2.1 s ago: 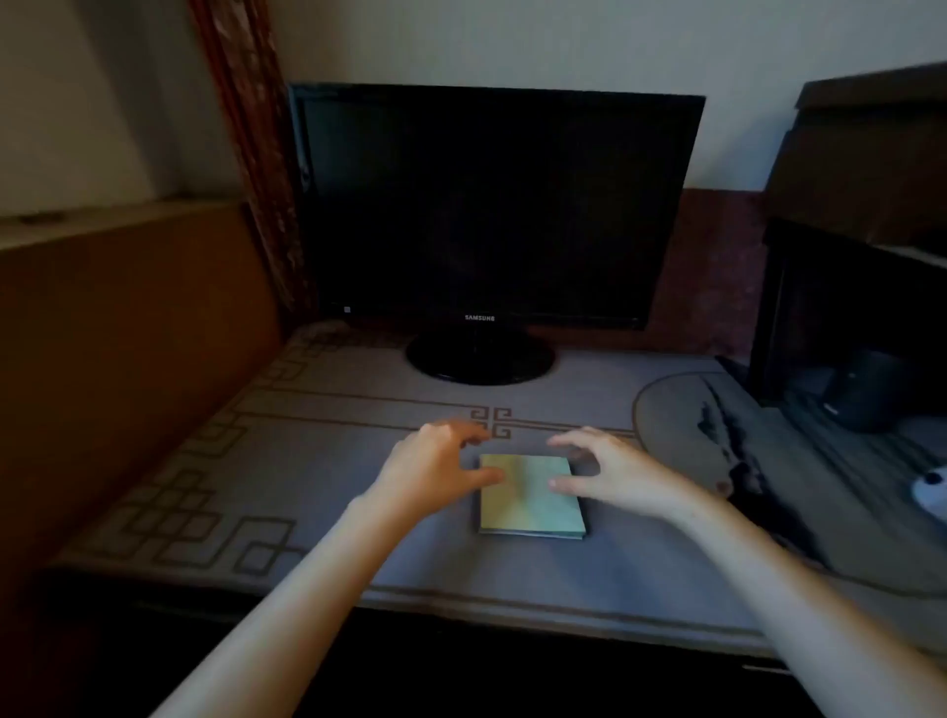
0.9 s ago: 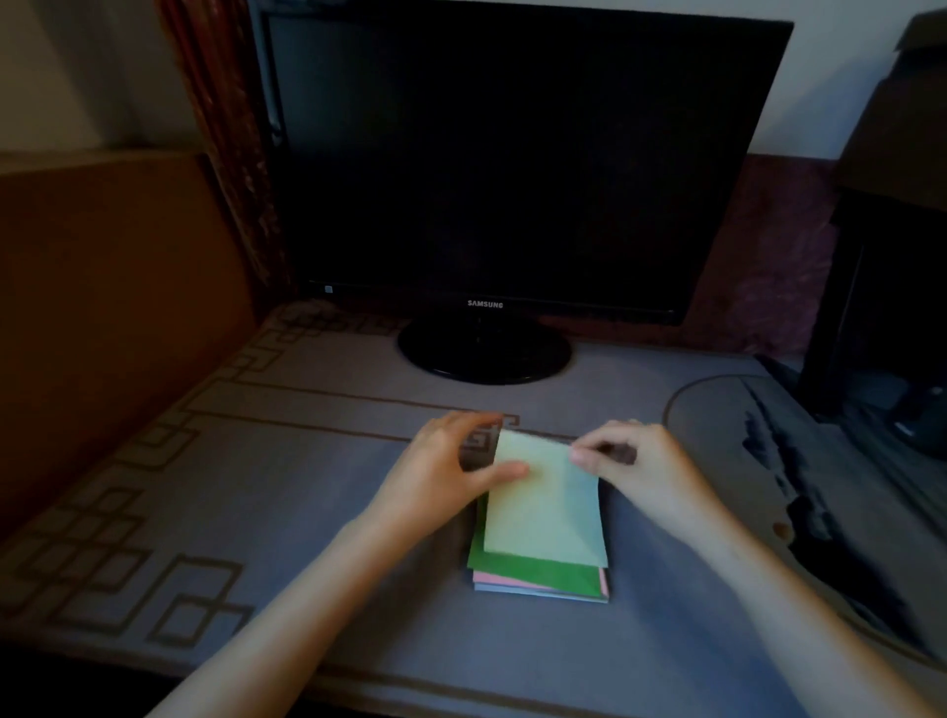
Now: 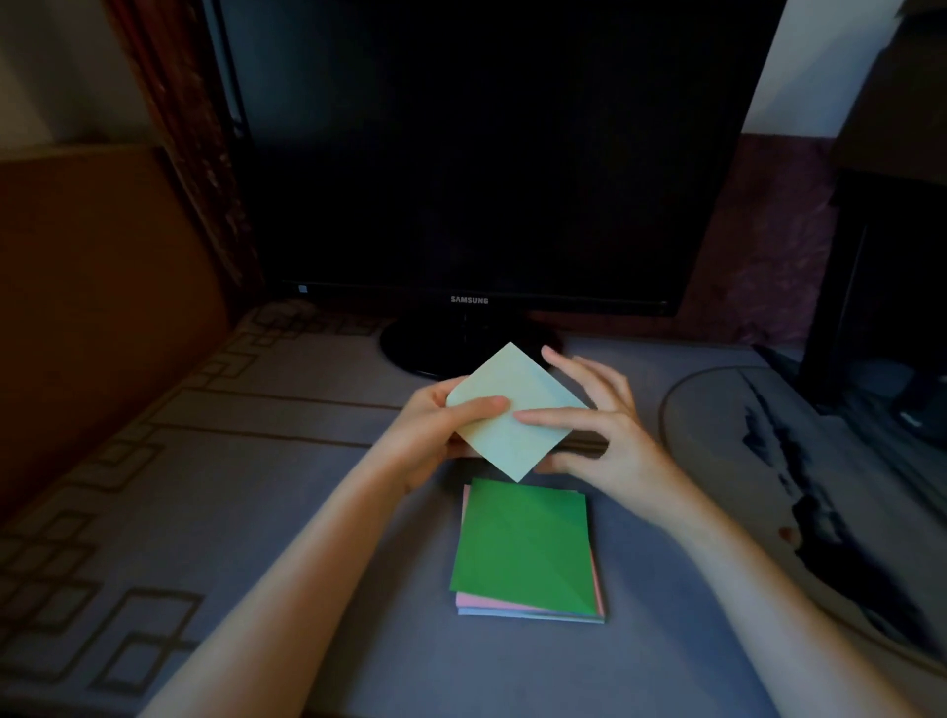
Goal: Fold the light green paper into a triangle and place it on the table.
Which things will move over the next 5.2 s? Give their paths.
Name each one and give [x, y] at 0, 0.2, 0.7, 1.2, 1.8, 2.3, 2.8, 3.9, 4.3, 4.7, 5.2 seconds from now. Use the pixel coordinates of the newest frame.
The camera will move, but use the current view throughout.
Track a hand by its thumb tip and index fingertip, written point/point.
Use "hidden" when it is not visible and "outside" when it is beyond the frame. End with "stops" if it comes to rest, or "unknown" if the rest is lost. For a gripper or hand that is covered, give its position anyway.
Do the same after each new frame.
light green paper: [515, 410] [522, 405] [547, 401] [536, 408] [543, 410] [554, 411] [553, 379] [535, 419] [531, 388] [537, 389] [547, 396]
left hand: [505, 403]/[512, 386] [503, 400]/[521, 392] [528, 377]/[548, 397] [540, 440]/[530, 416] [540, 445]/[527, 424] [504, 445]/[507, 412] [528, 406]/[522, 397] [524, 417]/[527, 403] [512, 408]/[524, 397] [532, 416]/[526, 400] [531, 413]/[530, 398]
right hand: [532, 463]/[514, 410] [541, 440]/[525, 409] [565, 402]/[577, 387] [549, 414]/[560, 381] [544, 447]/[553, 414] [559, 438]/[570, 425] [552, 409]/[559, 399] [555, 439]/[539, 405] [555, 415]/[555, 406] [552, 410]/[555, 406] [540, 435]/[546, 403]

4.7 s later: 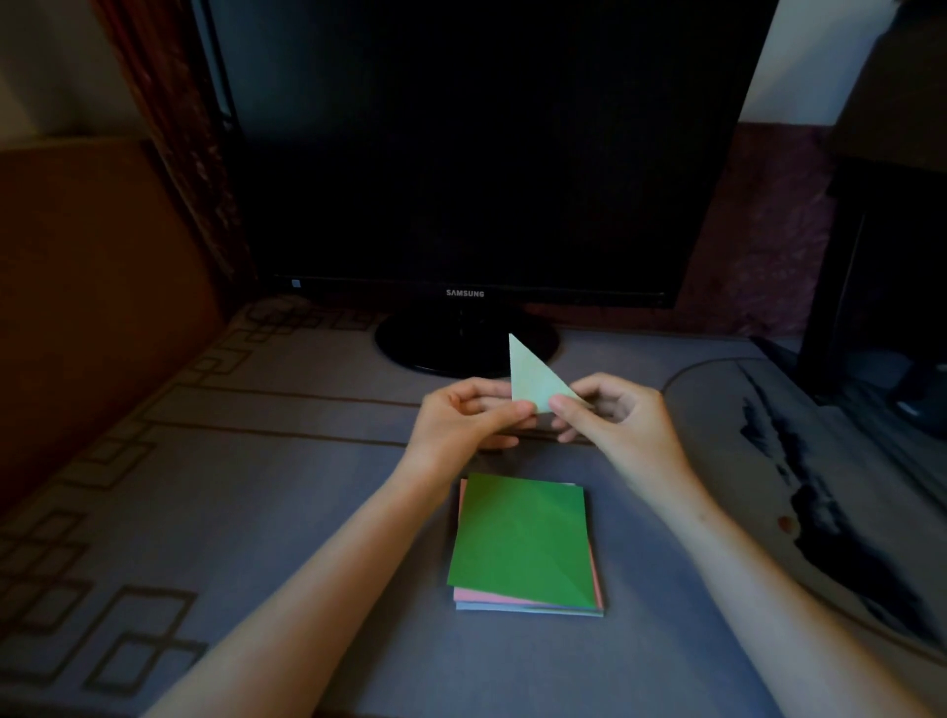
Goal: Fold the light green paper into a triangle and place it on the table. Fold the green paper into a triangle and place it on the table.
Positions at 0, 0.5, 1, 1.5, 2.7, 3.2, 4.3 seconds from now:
light green paper: [534, 382] [545, 389] [525, 411] [537, 415] hidden [372, 395] [372, 395]
green paper: [524, 539] [524, 539] [524, 539] [524, 539] [524, 539] [534, 533] [531, 392]
left hand: [530, 409]/[523, 393] [529, 406]/[527, 391] [509, 389]/[520, 380] [519, 430]/[516, 392] [439, 356]/[448, 343] [502, 402]/[516, 402] [507, 397]/[521, 393]
right hand: [550, 403]/[552, 398] [537, 428]/[543, 396] [554, 398]/[543, 361] [556, 403]/[559, 397] [509, 515]/[496, 459] [514, 485]/[525, 465] [551, 413]/[556, 403]

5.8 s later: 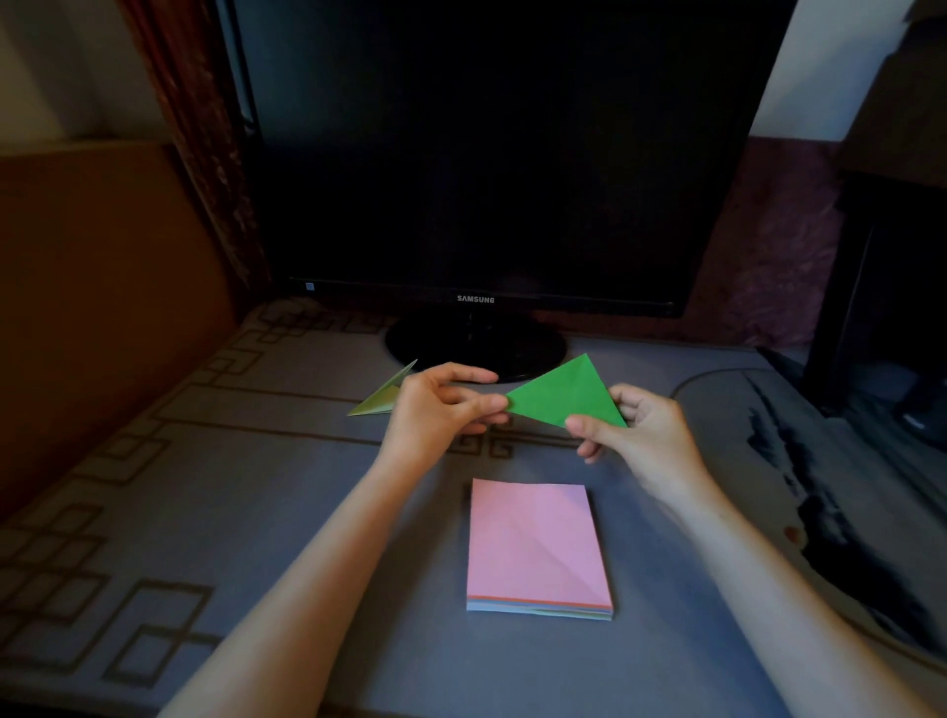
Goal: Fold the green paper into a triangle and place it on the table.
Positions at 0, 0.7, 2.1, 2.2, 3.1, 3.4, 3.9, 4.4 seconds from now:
green paper: [568, 395] [552, 390] [547, 384] [552, 386] [549, 393] [546, 438] [541, 415] [540, 413]
left hand: [504, 400]/[497, 378] [537, 408]/[527, 407] [523, 393]/[533, 390] [538, 407]/[537, 392] [523, 397]/[531, 384] [537, 413]/[548, 403] [526, 424]/[524, 389] [522, 430]/[531, 396]
right hand: [566, 422]/[580, 415] [540, 426]/[546, 409] [562, 413]/[564, 408] [564, 411]/[565, 411] [541, 432]/[540, 396] [551, 413]/[555, 397] [564, 417]/[563, 410] [563, 416]/[561, 402]

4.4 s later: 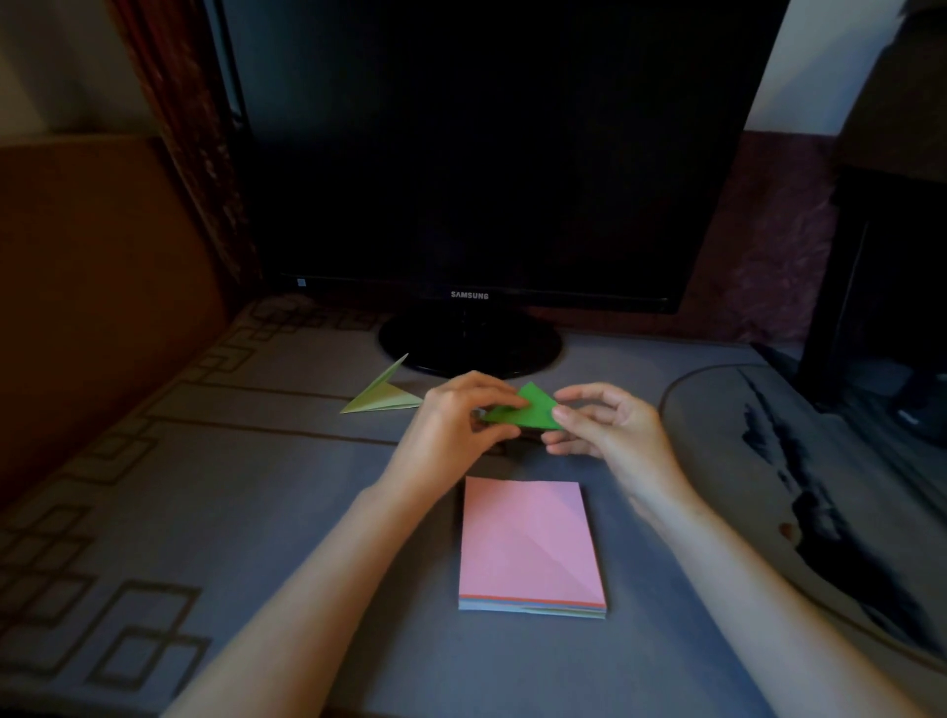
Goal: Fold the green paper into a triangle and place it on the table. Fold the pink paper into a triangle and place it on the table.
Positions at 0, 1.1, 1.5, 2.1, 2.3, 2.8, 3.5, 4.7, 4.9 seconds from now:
green paper: [533, 410] [404, 402] [396, 408] stops
pink paper: [528, 539] [528, 539] [528, 539] [528, 539] [536, 528] [525, 473] [512, 425] [518, 442] [514, 436]
left hand: [515, 427]/[525, 393] [398, 452]/[392, 440] [398, 457]/[386, 444] [468, 477]/[462, 464] [478, 468]/[474, 458] [500, 457]/[497, 434] [474, 416]/[490, 425] [481, 454]/[482, 412] [478, 448]/[474, 411]
right hand: [556, 413]/[555, 399] [446, 392]/[448, 387] [466, 356]/[477, 386] [511, 521]/[513, 476] [527, 494]/[537, 476] [539, 447]/[545, 438] [529, 449]/[535, 446] [537, 487]/[524, 433] [539, 478]/[535, 429]

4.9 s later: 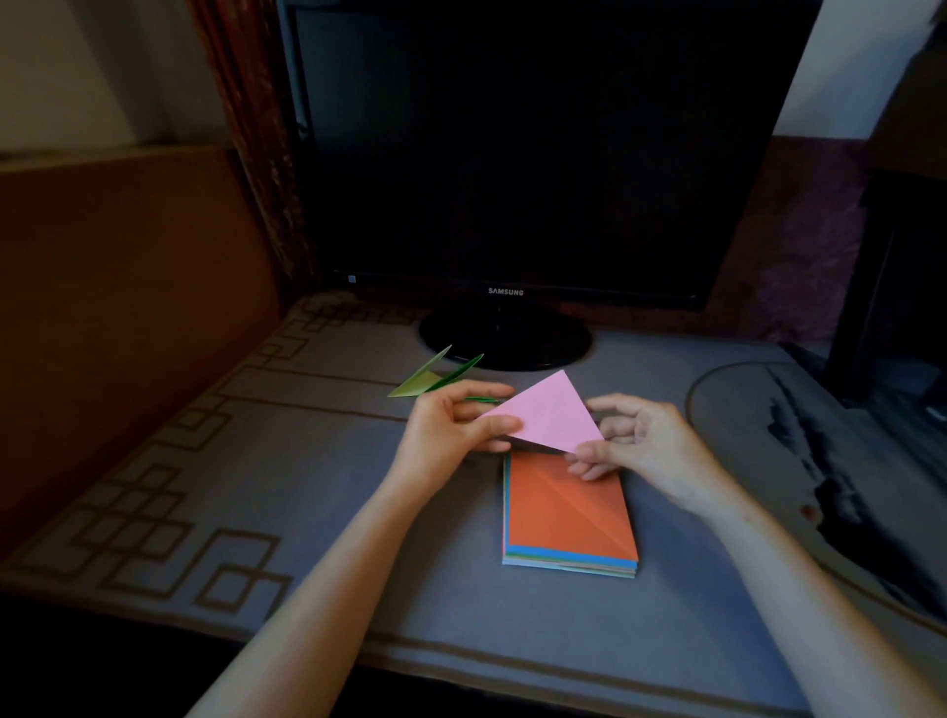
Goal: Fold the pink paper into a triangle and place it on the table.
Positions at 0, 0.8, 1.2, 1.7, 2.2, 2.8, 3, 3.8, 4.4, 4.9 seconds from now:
pink paper: [552, 415] [566, 432] [549, 424] [536, 412] [551, 399] [553, 403] [548, 405] [537, 427] [524, 392] [480, 390]
left hand: [518, 425]/[515, 392] [537, 422]/[505, 370] [532, 427]/[510, 393] [523, 425]/[520, 413] [543, 427]/[542, 411] [535, 425]/[536, 411] [524, 413]/[529, 401] [528, 433]/[519, 410] [464, 399]/[470, 407] [467, 405]/[479, 417]
right hand: [573, 454]/[570, 410] [563, 412]/[572, 393] [564, 407]/[565, 402] [551, 445]/[547, 425] [562, 416]/[564, 424] [544, 442]/[551, 407] [539, 446]/[541, 405] [565, 438]/[562, 429] [551, 393]/[542, 385] [498, 379]/[492, 367]

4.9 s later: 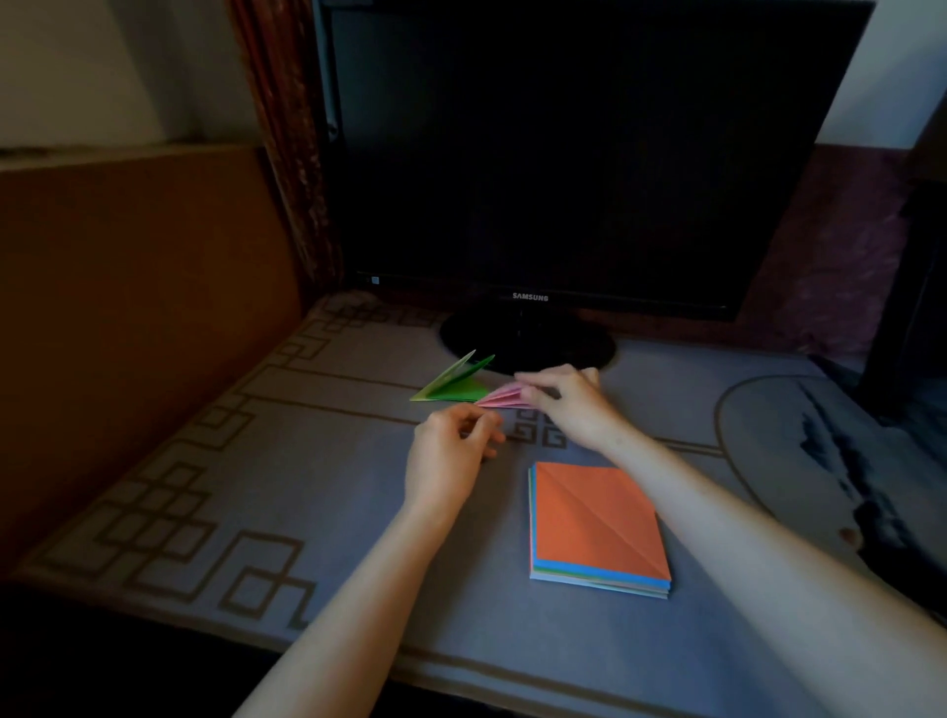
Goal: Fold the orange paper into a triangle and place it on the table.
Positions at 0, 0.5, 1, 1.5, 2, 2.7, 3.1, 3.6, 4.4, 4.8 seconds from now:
pink paper: [506, 397] [524, 384] stops
orange paper: [596, 520] [596, 520] [581, 494] [577, 451] [577, 417] [578, 421] [585, 427] [592, 423] [585, 406] [566, 422]
left hand: [492, 412]/[504, 425] [523, 422]/[532, 433] [547, 421]/[552, 431] [548, 439]/[547, 418] [541, 427]/[550, 418] [569, 450]/[557, 427] [575, 460]/[558, 446] [548, 438]/[541, 424] [571, 433]/[552, 403] [546, 426]/[547, 409]
right hand: [522, 386]/[515, 373] [578, 499]/[568, 458] [586, 466]/[600, 454] [608, 439]/[599, 395] [606, 452]/[602, 439] [599, 444]/[614, 399] [573, 463]/[586, 418] [599, 455]/[604, 431] [589, 438]/[607, 411] [624, 415]/[606, 381]

